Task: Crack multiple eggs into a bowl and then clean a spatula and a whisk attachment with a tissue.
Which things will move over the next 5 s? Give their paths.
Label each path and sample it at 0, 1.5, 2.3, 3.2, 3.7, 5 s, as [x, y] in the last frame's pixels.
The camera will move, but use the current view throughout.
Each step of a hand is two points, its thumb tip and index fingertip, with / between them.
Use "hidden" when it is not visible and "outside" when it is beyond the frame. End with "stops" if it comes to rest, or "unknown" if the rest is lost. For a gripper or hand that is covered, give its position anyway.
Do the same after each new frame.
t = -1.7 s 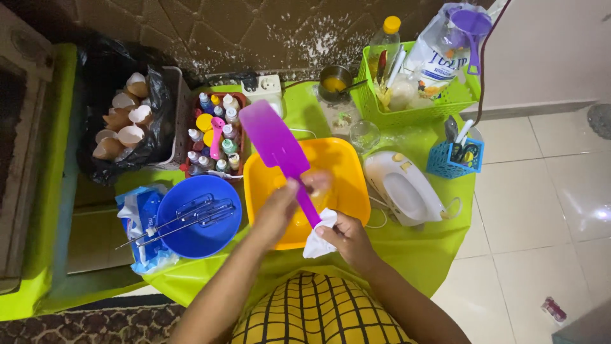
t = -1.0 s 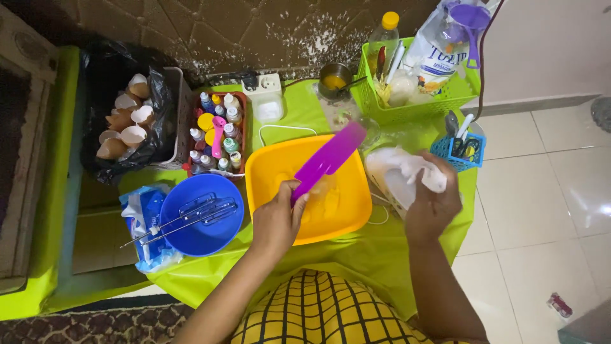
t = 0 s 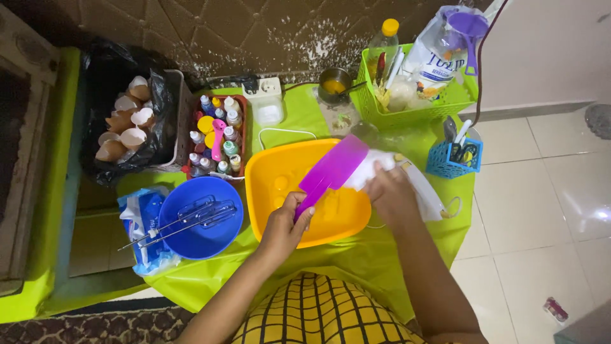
purple silicone spatula: [330, 172] [475, 144] stops
white tissue: [370, 168] [505, 134] [417, 184] [386, 188] [338, 199] [337, 209]
metal whisk attachment: [197, 220] [197, 220] [203, 218] [209, 180] [314, 212] [311, 215]
left hand: [310, 210]/[309, 206] [256, 198]/[247, 171] [175, 218]/[176, 221] [200, 196]/[199, 196] [287, 230]/[284, 215] [288, 229]/[286, 228]
right hand: [377, 173]/[373, 177] [511, 137]/[507, 136] [411, 183]/[414, 168] [384, 190]/[391, 169] [355, 207]/[336, 182] [347, 219]/[337, 211]

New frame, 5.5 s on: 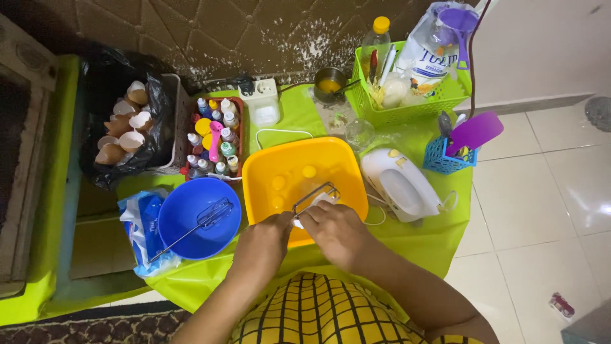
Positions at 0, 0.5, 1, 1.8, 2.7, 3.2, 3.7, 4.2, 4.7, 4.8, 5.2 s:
white tissue: [320, 203] [331, 209] [357, 175] [332, 194] [297, 210] [307, 208] [332, 168] [333, 199] [324, 200] [321, 203] [304, 212]
metal whisk attachment: [309, 202] [302, 214] [301, 202] [308, 202] [296, 187] [292, 184] [312, 199] [311, 211] [307, 204] [307, 202] [305, 184]
left hand: [286, 230]/[288, 223] [278, 234]/[284, 232] [283, 223]/[294, 226] [295, 220]/[308, 222] [291, 212]/[295, 213] [283, 209]/[287, 207] [294, 219]/[297, 223] [297, 227]/[297, 230] [294, 230]/[297, 223] [293, 228]/[297, 221] [292, 211]/[296, 215]
right hand: [313, 232]/[304, 217] [337, 210]/[331, 203] [372, 175]/[365, 163] [342, 183]/[328, 179] [300, 212]/[298, 214] [312, 210]/[315, 195] [349, 174]/[342, 164] [339, 185]/[334, 188] [332, 196]/[320, 183] [330, 194]/[316, 179] [306, 206]/[310, 219]

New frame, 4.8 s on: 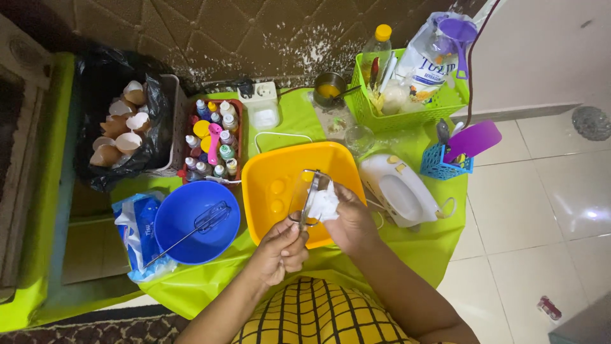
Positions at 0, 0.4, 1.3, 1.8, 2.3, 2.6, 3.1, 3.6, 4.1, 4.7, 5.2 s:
white tissue: [324, 204] [306, 212] [300, 227] [326, 184] [320, 206] [292, 225] [313, 195] [316, 193] [302, 214] [325, 195] [306, 216]
metal whisk attachment: [309, 203] [308, 184] [283, 183] [300, 201] [300, 209] [284, 197] [292, 199] [302, 204] [298, 194] [282, 187] [315, 184]
left hand: [294, 228]/[299, 221] [293, 211]/[297, 215] [274, 209]/[277, 212] [290, 224]/[291, 228] [284, 234]/[289, 234] [277, 228]/[284, 226] [283, 226]/[294, 227] [294, 230]/[304, 231] [289, 224]/[297, 224] [278, 219]/[284, 218] [291, 230]/[297, 203]
right hand: [333, 194]/[319, 180] [308, 206]/[312, 220] [319, 224]/[330, 221] [332, 181]/[323, 166] [325, 191]/[313, 183] [310, 218]/[302, 206] [323, 197]/[321, 184] [318, 200]/[310, 185] [308, 217]/[299, 207] [327, 200]/[321, 190] [300, 218]/[283, 199]

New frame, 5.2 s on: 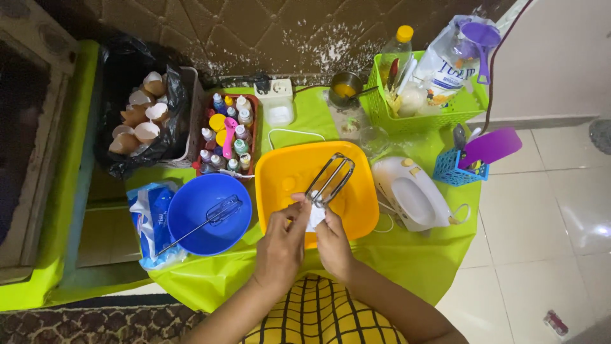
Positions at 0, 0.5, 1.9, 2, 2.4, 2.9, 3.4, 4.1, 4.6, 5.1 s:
white tissue: [315, 215] [312, 210] [305, 220] [304, 217] [319, 228] [339, 211] [383, 196] [370, 225] [339, 226] [348, 232]
metal whisk attachment: [327, 183] [299, 188] [278, 188] [276, 190] [291, 193] [310, 178] [352, 166] [382, 189] [362, 194] [374, 199]
left hand: [301, 228]/[308, 202] [298, 229]/[286, 217] [312, 221]/[306, 210] [314, 219]/[310, 204] [313, 225]/[316, 214] [334, 208]/[336, 205] [380, 194]/[384, 188] [358, 220]/[369, 224] [330, 224]/[344, 223] [341, 229]/[349, 229]
right hand: [310, 217]/[293, 197] [311, 216]/[305, 201] [315, 234]/[306, 227] [319, 232]/[308, 229] [335, 230]/[320, 243] [341, 225]/[345, 214] [387, 207]/[388, 200] [375, 213]/[366, 194] [356, 220]/[344, 199] [362, 229]/[352, 203]

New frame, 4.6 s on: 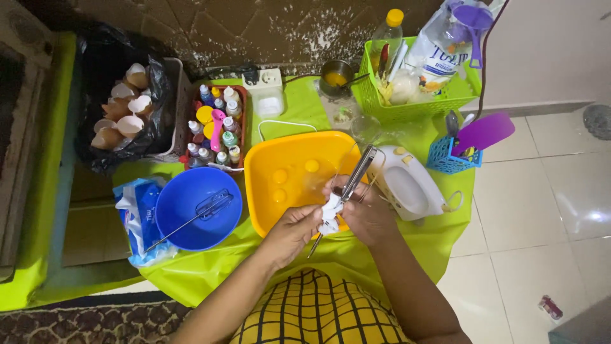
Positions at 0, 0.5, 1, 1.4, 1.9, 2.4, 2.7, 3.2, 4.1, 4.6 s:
white tissue: [330, 214] [339, 219] [337, 225] [330, 224] [340, 225] [297, 222] [275, 215] [279, 215] stops
metal whisk attachment: [353, 181] [366, 186] [363, 176] [367, 180] [397, 176] [443, 165] [481, 175] [537, 155] [488, 140] [459, 146]
left hand: [321, 212]/[336, 211] [332, 216]/[341, 216] [324, 218]/[333, 219] [328, 224]/[332, 208] [331, 232]/[337, 214] [297, 228]/[303, 218] [280, 221]/[282, 212] [282, 222]/[287, 214] [282, 226]/[286, 219] [283, 226]/[284, 219]
right hand: [347, 207]/[335, 187] [353, 215]/[343, 190] [349, 200]/[347, 178] [347, 197]/[350, 177] [372, 192]/[380, 175] [423, 178]/[441, 159] [443, 188]/[466, 172] [506, 153]/[525, 151] [463, 151]/[468, 150] [482, 161]/[485, 152]

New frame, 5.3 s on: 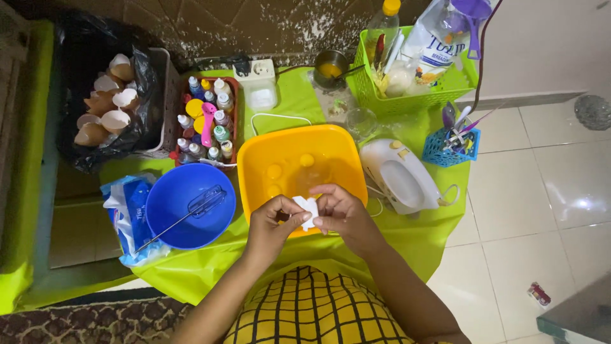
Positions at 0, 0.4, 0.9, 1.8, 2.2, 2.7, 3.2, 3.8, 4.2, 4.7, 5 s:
white tissue: [306, 211] [309, 213] [289, 215] [305, 211] [327, 195] [334, 193] [319, 185] [353, 200] [390, 225] [369, 213] [398, 205]
metal whisk attachment: [197, 208] [197, 208] [197, 208] [197, 208] [200, 206] [167, 202] [172, 194] [329, 208] [380, 213] [392, 196] [379, 198]
left hand: [311, 218]/[303, 216] [303, 218]/[299, 205] [288, 211]/[285, 210] [292, 216]/[288, 208] [175, 219]/[175, 222] [153, 225]/[153, 225] [162, 220]/[164, 217] [298, 221]/[303, 215] [334, 212]/[334, 223] [341, 204]/[347, 208] [329, 204]/[344, 203]
right hand: [314, 222]/[313, 195] [306, 221]/[314, 211] [301, 223]/[301, 211] [316, 204]/[315, 202] [329, 190]/[337, 187] [332, 185]/[343, 185] [316, 180]/[325, 178] [364, 228]/[359, 200] [389, 224]/[388, 217] [366, 211]/[365, 210] [400, 205]/[398, 201]

